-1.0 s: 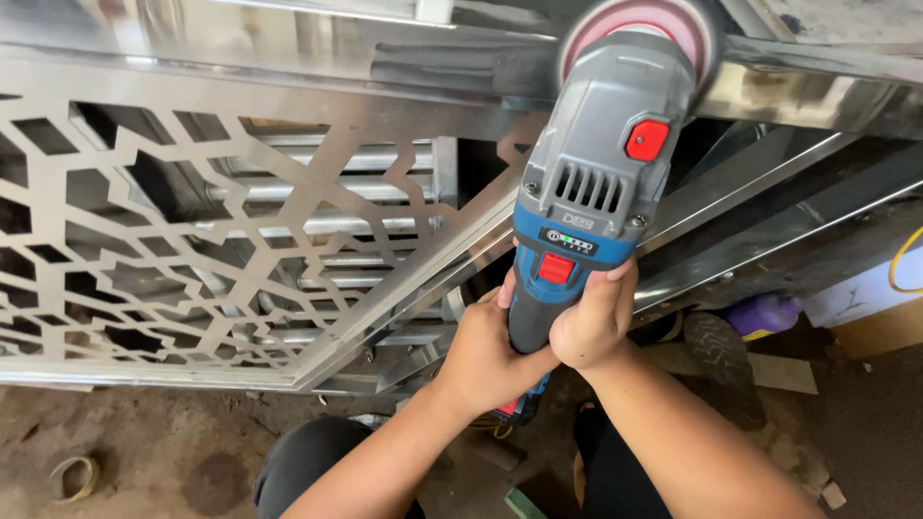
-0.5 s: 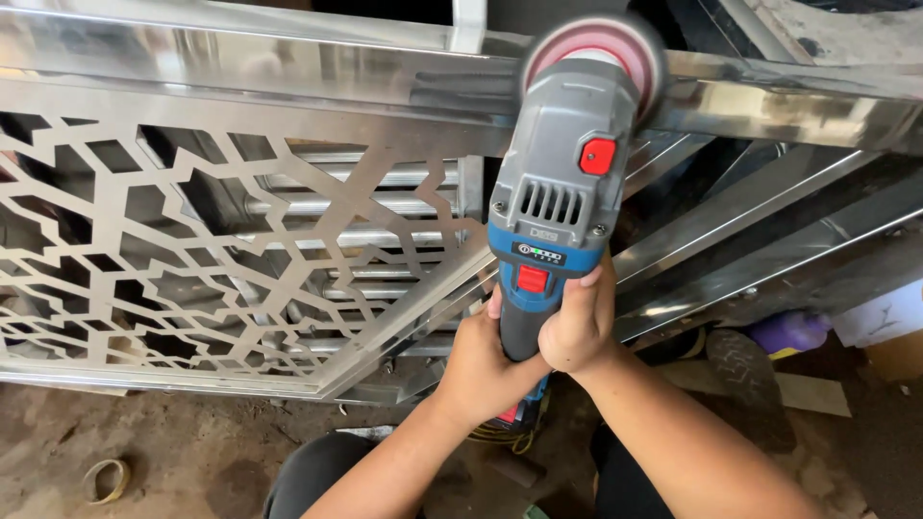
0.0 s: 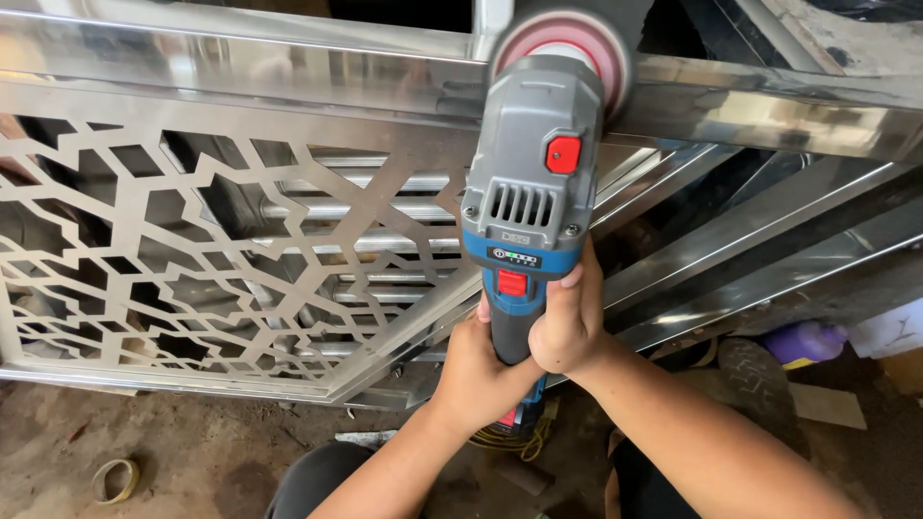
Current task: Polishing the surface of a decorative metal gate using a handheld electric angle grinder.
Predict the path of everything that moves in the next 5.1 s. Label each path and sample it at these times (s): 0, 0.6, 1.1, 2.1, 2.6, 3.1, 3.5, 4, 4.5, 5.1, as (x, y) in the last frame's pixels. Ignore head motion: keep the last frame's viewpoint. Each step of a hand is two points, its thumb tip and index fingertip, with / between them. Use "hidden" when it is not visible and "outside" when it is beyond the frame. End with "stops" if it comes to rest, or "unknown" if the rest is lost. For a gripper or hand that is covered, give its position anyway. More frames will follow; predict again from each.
blue and gray angle grinder: (522, 231) (469, 223) (614, 239) (573, 238) (656, 237) (660, 233) (554, 216) (570, 218) (684, 233) (623, 238)
left hand: (550, 341)/(538, 336) (526, 329)/(509, 340) (586, 374)/(548, 368) (594, 360)/(574, 355) (623, 369)/(587, 357) (623, 366)/(583, 355) (568, 354)/(536, 354) (577, 351)/(549, 346) (631, 359)/(598, 339) (600, 357)/(569, 355)
right hand: (570, 266)/(528, 214) (492, 275)/(501, 207) (579, 298)/(589, 244) (561, 293)/(582, 219) (619, 292)/(624, 238) (618, 286)/(631, 222) (531, 279)/(554, 211) (546, 279)/(564, 222) (623, 275)/(624, 230) (596, 286)/(600, 238)

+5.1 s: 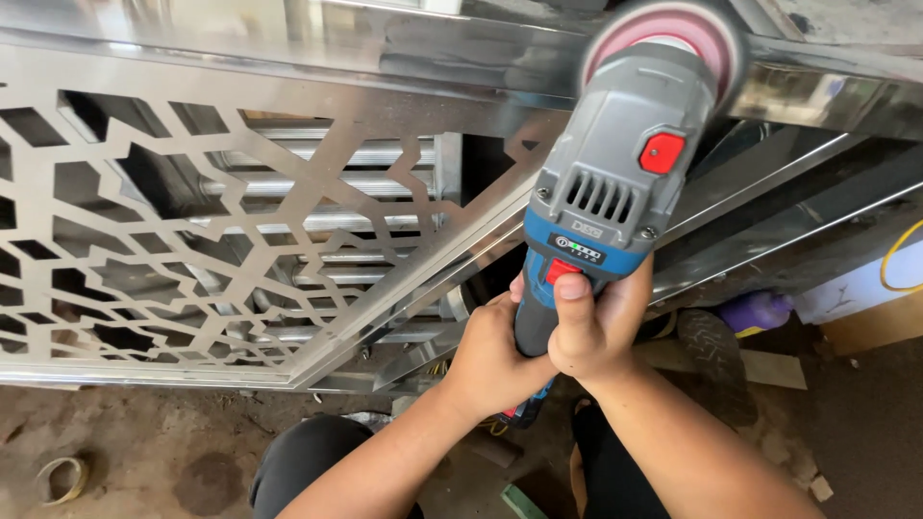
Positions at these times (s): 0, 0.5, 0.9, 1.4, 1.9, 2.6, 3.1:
blue and gray angle grinder: (593, 221) (478, 228) (412, 223) (465, 218) (580, 219) (599, 229) (531, 227)
left hand: (569, 343)/(539, 341) (498, 348)/(471, 352) (462, 338)/(441, 345) (484, 337)/(458, 334) (556, 333)/(530, 336) (577, 338)/(546, 342) (529, 349)/(506, 343)
right hand: (565, 273)/(569, 222) (450, 290)/(460, 233) (384, 284)/(400, 227) (428, 281)/(444, 219) (544, 280)/(549, 232) (559, 289)/(572, 229) (494, 295)/(512, 222)

